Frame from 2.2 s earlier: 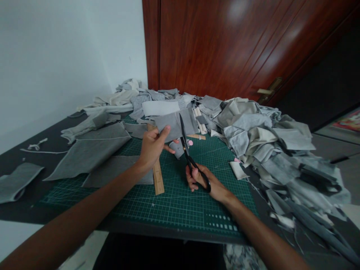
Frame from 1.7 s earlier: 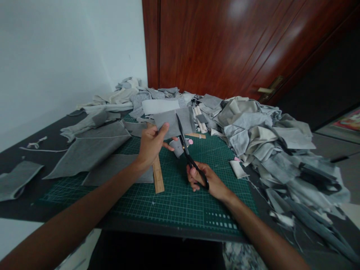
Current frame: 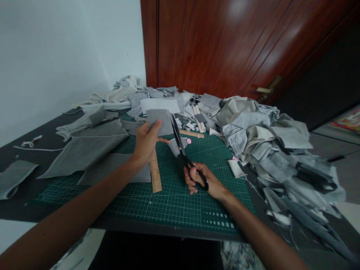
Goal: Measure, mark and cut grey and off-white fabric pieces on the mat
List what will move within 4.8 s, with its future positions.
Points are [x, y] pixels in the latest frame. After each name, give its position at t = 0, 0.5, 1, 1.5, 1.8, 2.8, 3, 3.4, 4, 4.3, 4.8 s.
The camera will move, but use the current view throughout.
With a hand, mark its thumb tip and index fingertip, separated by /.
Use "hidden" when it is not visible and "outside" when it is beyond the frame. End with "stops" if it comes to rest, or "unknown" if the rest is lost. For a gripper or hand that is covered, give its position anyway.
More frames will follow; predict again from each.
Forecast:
black scissors: [183, 152] [184, 156] [187, 151] [187, 150] [193, 145] [197, 146] [195, 146] [193, 147] stops
grey fabric square: [160, 121] [163, 126] [174, 138] [174, 137] [175, 139] [178, 139] stops
left hand: [165, 120]/[164, 125] [167, 126]/[168, 126] [177, 135]/[179, 135] [178, 136]/[181, 136] [179, 137]/[183, 136] [180, 138]/[177, 146] [181, 138]/[178, 147] [182, 139]/[182, 146] [182, 139]/[181, 147] [182, 138]/[180, 149] [181, 138]/[177, 149]
right hand: [190, 171]/[188, 178] [194, 170]/[183, 179] [197, 164]/[183, 174] [195, 167]/[186, 174] [195, 163]/[192, 171] [203, 161]/[194, 164] [202, 162]/[193, 165] [199, 163]/[193, 167] [197, 164]/[192, 167] [196, 164]/[192, 167] [193, 163]/[192, 166]

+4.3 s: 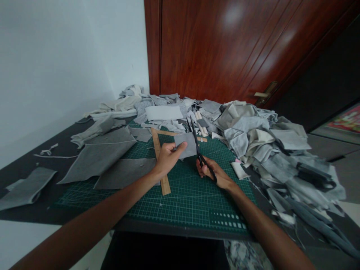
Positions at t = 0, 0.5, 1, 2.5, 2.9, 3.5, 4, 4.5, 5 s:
left hand: [188, 143]/[186, 152] [188, 142]/[183, 153] [184, 141]/[180, 150] [185, 141]/[180, 151] [185, 141]/[179, 152] [184, 141]/[179, 151] [185, 141]/[181, 150] [184, 140]/[177, 151] [184, 137]/[180, 147]
right hand: [203, 166]/[198, 170] [200, 165]/[198, 169] [206, 165]/[197, 167] [202, 167]/[196, 169] [201, 167]/[195, 169] [199, 167]/[196, 169] [196, 170]/[196, 170] [197, 167]/[198, 170] [206, 168]/[197, 170]

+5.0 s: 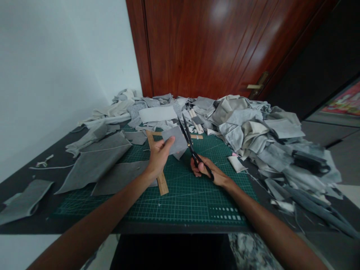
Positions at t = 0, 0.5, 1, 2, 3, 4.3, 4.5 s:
grey fabric square: [175, 140] [173, 138] [160, 124] [153, 123] [151, 123] [154, 125] [154, 125]
left hand: [176, 137]/[174, 147] [175, 136]/[175, 140] [168, 131]/[163, 132] [159, 125]/[155, 126] [157, 124]/[154, 125] [160, 126]/[157, 126] [159, 125]/[156, 128]
right hand: [199, 165]/[193, 168] [191, 165]/[193, 163] [189, 166]/[197, 158] [189, 167]/[198, 166] stops

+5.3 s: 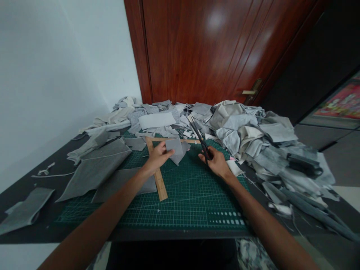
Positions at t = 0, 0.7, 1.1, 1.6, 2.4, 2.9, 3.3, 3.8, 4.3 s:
black scissors: [201, 141] [208, 142] [208, 142] [208, 143] [208, 146] [208, 146] [209, 145] stops
grey fabric square: [174, 146] [184, 155] [185, 158] [185, 159] stops
left hand: [177, 151]/[174, 144] [178, 161]/[181, 144] [180, 165]/[183, 147] [180, 165]/[183, 147] [180, 166]/[186, 151] stops
right hand: [199, 155]/[203, 155] [206, 152]/[213, 146] [209, 149]/[212, 147] unknown

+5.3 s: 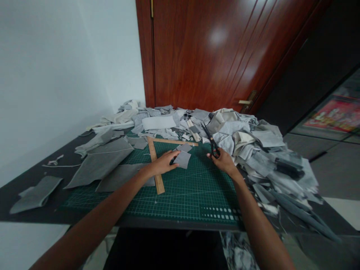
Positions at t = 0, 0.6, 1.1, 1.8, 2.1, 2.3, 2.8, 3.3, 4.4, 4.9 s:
black scissors: [211, 140] [210, 142] [206, 148] [224, 129] [217, 131] [201, 140] [191, 149] [210, 149] [213, 152] [213, 152]
grey fabric square: [183, 159] [183, 159] [183, 159] [183, 159] [183, 159] [183, 159] [183, 159] [183, 159] [179, 160] [196, 158]
curled off-white fabric: [193, 130] [193, 130] [193, 130] [216, 99] [205, 105] [178, 126] [148, 134] [161, 140] [143, 168] [137, 182]
wooden ruler: [155, 163] [155, 163] [155, 163] [155, 163] [155, 163] [155, 163] [155, 163] [155, 163] [155, 163] [160, 150]
left hand: [178, 165]/[182, 154] [178, 165]/[183, 154] [178, 165]/[183, 154] [178, 165]/[183, 155] [179, 158]/[183, 149] [174, 144]/[178, 144] [154, 131]/[154, 134] [164, 141]/[160, 137] [146, 155]/[151, 154] [139, 171]/[136, 168]
right hand: [208, 154]/[213, 153] [211, 155]/[215, 158] [209, 160]/[212, 161] [217, 145]/[217, 143] [213, 149]/[212, 145] [206, 158]/[204, 150] [199, 165]/[201, 163] [215, 161]/[219, 159] [177, 159]/[173, 163] [169, 161]/[168, 159]

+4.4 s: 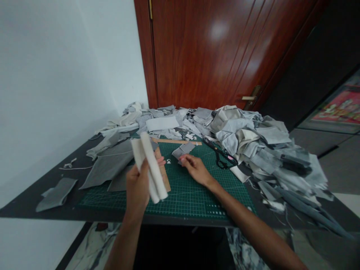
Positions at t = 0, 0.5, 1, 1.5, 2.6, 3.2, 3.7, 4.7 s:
grey fabric square: [183, 160] [200, 157] [200, 157] [200, 157] [200, 157] [200, 157] [200, 157] hidden
curled off-white fabric: [150, 168] [144, 181] [181, 170] [180, 169] [174, 179] [175, 178] [175, 178] [179, 173]
wooden ruler: [162, 167] [164, 151] [188, 144] [180, 158] [178, 176] [177, 176] [178, 173] [179, 157]
left hand: [151, 157]/[156, 155] [146, 171]/[143, 169] [177, 172]/[158, 161] [179, 176]/[184, 166] [176, 193]/[189, 194] [178, 193]/[190, 195] [181, 194]/[189, 196] [183, 192]/[191, 191]
right hand: [181, 159]/[178, 162] [173, 161]/[172, 158] [205, 162]/[201, 162] [197, 176]/[190, 173] [193, 180]/[184, 177] [192, 184]/[187, 181] [188, 178]/[186, 178] [186, 158]/[187, 160]

